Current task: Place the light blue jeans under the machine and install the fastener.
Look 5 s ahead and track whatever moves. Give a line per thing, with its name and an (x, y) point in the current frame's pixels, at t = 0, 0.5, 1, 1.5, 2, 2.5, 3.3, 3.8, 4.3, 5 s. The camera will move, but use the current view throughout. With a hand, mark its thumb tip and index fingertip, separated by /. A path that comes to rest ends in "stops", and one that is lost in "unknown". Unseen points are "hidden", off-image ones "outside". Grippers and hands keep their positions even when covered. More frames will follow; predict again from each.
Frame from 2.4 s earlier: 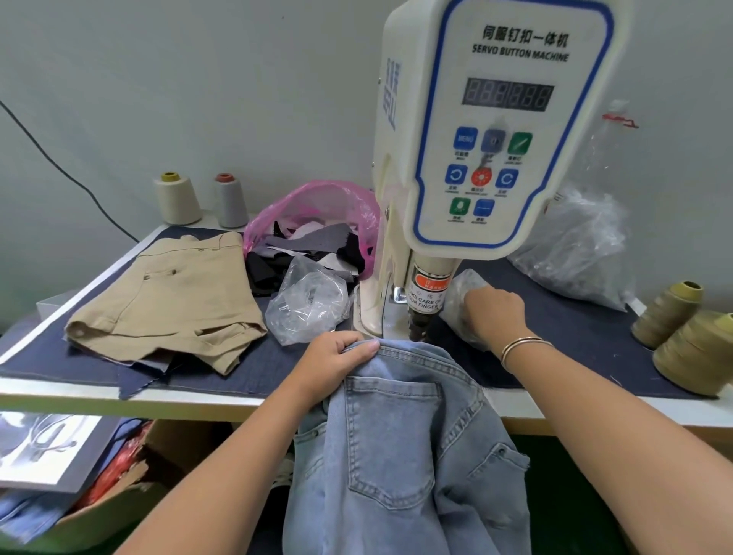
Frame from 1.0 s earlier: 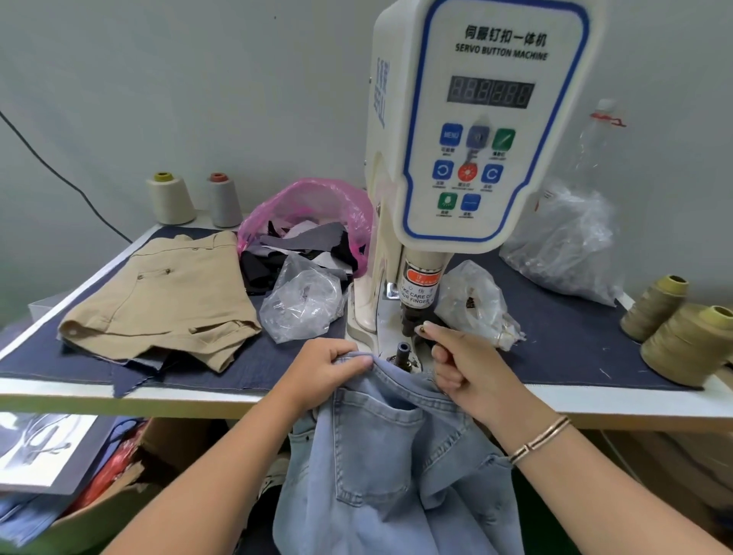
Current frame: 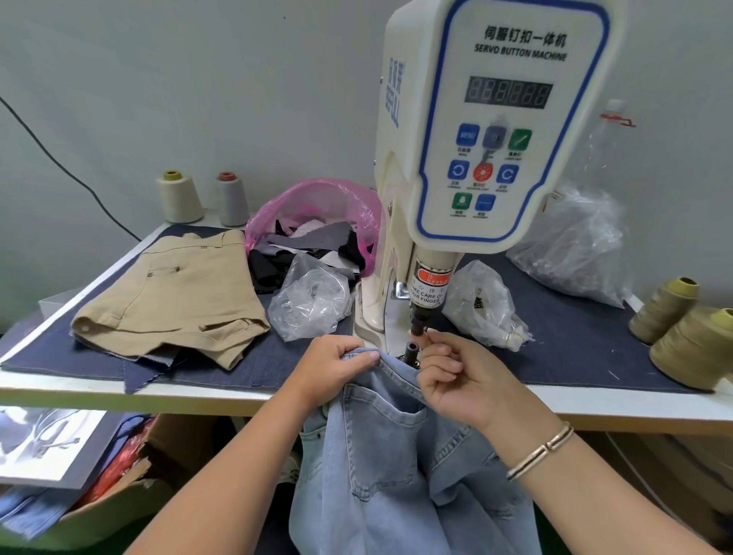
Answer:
light blue jeans: (407, 463) (384, 467) (361, 451) (359, 447) (359, 446) (360, 450) (367, 448) (403, 454) (402, 454) (412, 448)
small metal rivet tack: hidden hidden hidden hidden hidden hidden (318, 291) (417, 340) (413, 342) hidden
left hand: (379, 352)/(360, 374) (365, 357)/(365, 359) (356, 365)/(355, 372) (348, 355)/(345, 363) (351, 353)/(354, 360) (355, 360)/(350, 371) (372, 364)/(367, 371) (375, 353)/(359, 370) (376, 352)/(362, 372) (406, 346)/(397, 357)
right hand: (422, 335)/(416, 334) (318, 287)/(301, 293) (324, 297)/(321, 299) (330, 288)/(320, 287) (323, 287)/(314, 289) (329, 294)/(321, 293) (320, 288)/(322, 290) (416, 340)/(416, 340) (411, 347)/(412, 347) (443, 417)/(426, 391)

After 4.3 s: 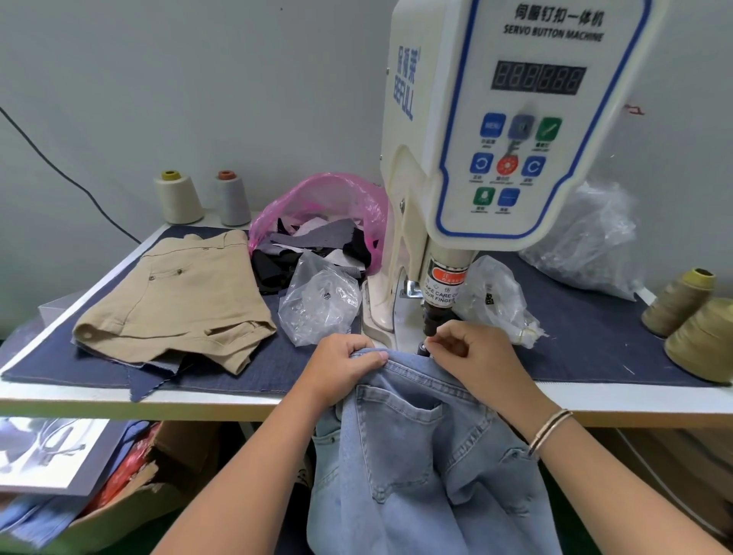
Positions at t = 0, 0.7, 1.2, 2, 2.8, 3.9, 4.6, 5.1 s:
light blue jeans: (418, 458) (430, 452) (429, 432) (411, 428) (412, 433) (418, 428) stops
left hand: (388, 353)/(374, 374) (420, 347)/(411, 358) (378, 365)/(387, 342) (364, 334)/(359, 321) (371, 359)/(370, 327) (389, 339)/(384, 326) (380, 341)/(380, 330) (383, 342)/(383, 327)
right hand: (424, 347)/(424, 347) (461, 420)/(441, 392) (437, 319)/(425, 330) (443, 341)/(437, 305) (438, 352)/(435, 309) (437, 343)/(433, 310) stops

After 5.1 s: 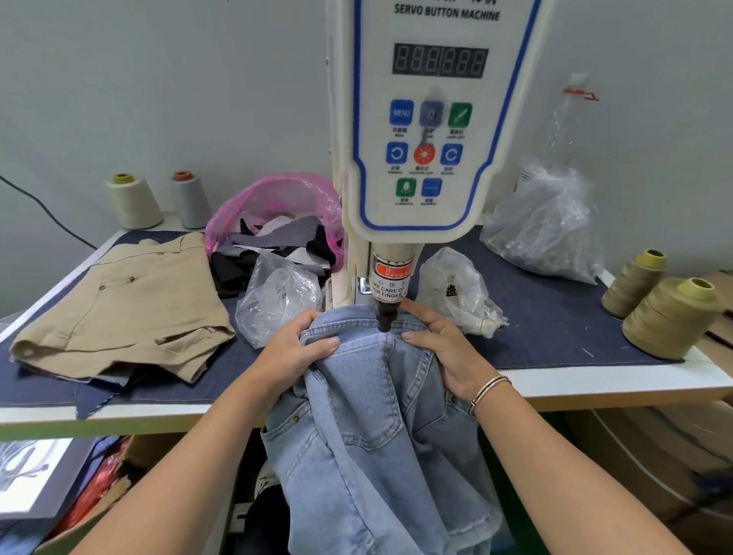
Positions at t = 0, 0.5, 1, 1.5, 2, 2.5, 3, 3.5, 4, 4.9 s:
light blue jeans: (380, 429) (380, 431) (380, 431) (366, 441) (370, 433) (370, 455) (371, 458) (369, 457) (370, 457) (333, 466)
left hand: (340, 340)/(341, 325) (344, 338)/(350, 330) (354, 330)/(365, 330) (329, 356)/(325, 365) (349, 358)/(341, 366) (343, 375)/(337, 376) (338, 366)/(319, 379) (336, 366)/(324, 377) (336, 366)/(324, 376) (330, 369)/(303, 381)
right hand: (399, 338)/(391, 302) (405, 344)/(396, 306) (422, 359)/(401, 323) (466, 281)/(455, 283) (452, 286)/(450, 293) (453, 284)/(445, 289) (391, 335)/(387, 343) (384, 333)/(382, 339) (388, 333)/(380, 333) (303, 295)/(294, 294)

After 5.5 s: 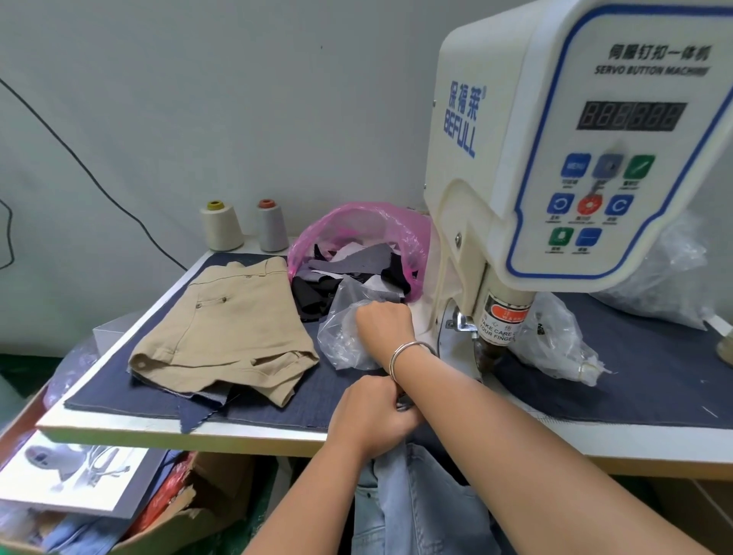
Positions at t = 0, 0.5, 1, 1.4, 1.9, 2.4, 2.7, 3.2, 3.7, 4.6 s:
light blue jeans: (421, 503) (420, 504) (420, 502) (420, 506) (421, 508) (427, 504) (425, 505) (426, 506) (430, 510) (451, 508)
small metal rivet tack: hidden hidden hidden hidden hidden (392, 352) (393, 358) (393, 354) (387, 356) (475, 383)
left hand: (416, 408)/(409, 413) (417, 411)/(390, 416) (415, 410)/(384, 413) (418, 410)/(397, 418) (423, 414)/(405, 424) (395, 384)/(411, 365) (385, 361)/(392, 371) (386, 365)/(391, 378) (386, 366)/(401, 371) (391, 372)/(395, 387)
right hand: (373, 313)/(363, 308) (378, 319)/(364, 316) (380, 317)/(367, 312) (382, 320)/(369, 315) (371, 314)/(374, 319) (396, 349)/(393, 357) (397, 354)/(392, 360) (400, 361)/(395, 359) (395, 361)/(391, 359) (480, 381)/(474, 384)

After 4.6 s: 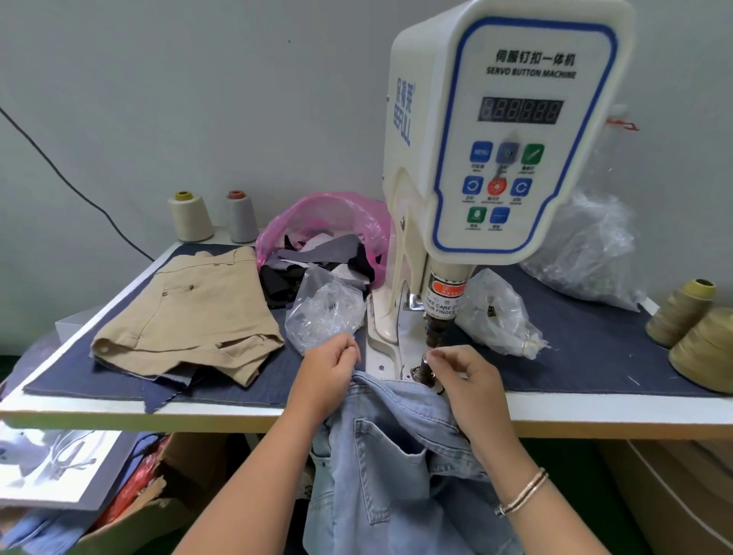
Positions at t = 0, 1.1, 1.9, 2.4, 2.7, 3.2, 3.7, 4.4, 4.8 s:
light blue jeans: (403, 471) (419, 470) (432, 446) (426, 434) (423, 431) (426, 435) stops
left hand: (351, 351)/(355, 365) (419, 334)/(432, 347) (398, 370)/(412, 357) (412, 357)/(413, 344) (404, 347)/(414, 339) (406, 357)/(420, 347) (402, 361)/(408, 339) (403, 360)/(406, 338) (412, 355)/(422, 348)
right hand: (431, 356)/(425, 358) (426, 420)/(436, 408) (447, 339)/(433, 328) (460, 360)/(442, 328) (462, 349)/(448, 316) (468, 356)/(456, 320) (469, 359)/(457, 319) (471, 358)/(456, 319) (468, 350)/(450, 326)

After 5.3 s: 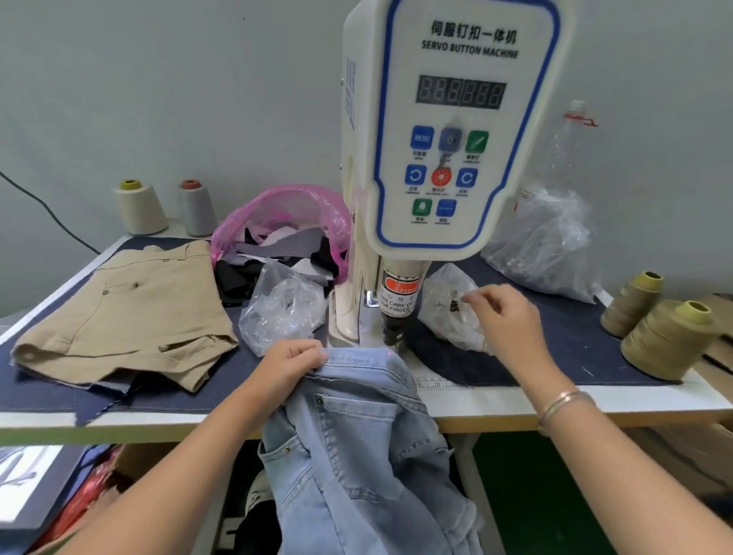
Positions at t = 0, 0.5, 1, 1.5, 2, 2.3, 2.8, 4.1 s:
light blue jeans: (361, 455) (359, 464) (355, 469) (361, 471) (359, 472) (359, 472) (360, 473) (330, 458)
small metal rivet cap: hidden hidden hidden (401, 336) (383, 348) (388, 345) hidden hidden
left hand: (330, 355)/(313, 372) (351, 367)/(314, 379) (337, 365)/(305, 375) (336, 363)/(303, 376) (335, 363)/(304, 376) (335, 362)/(303, 376) (336, 361)/(304, 375) (329, 366)/(316, 384)
right hand: (469, 293)/(458, 301) (458, 300)/(455, 298) (452, 308)/(454, 307) (401, 337)/(399, 343) (378, 348)/(379, 359) (381, 348)/(393, 362) (393, 373)/(377, 355) (295, 299)/(288, 301)

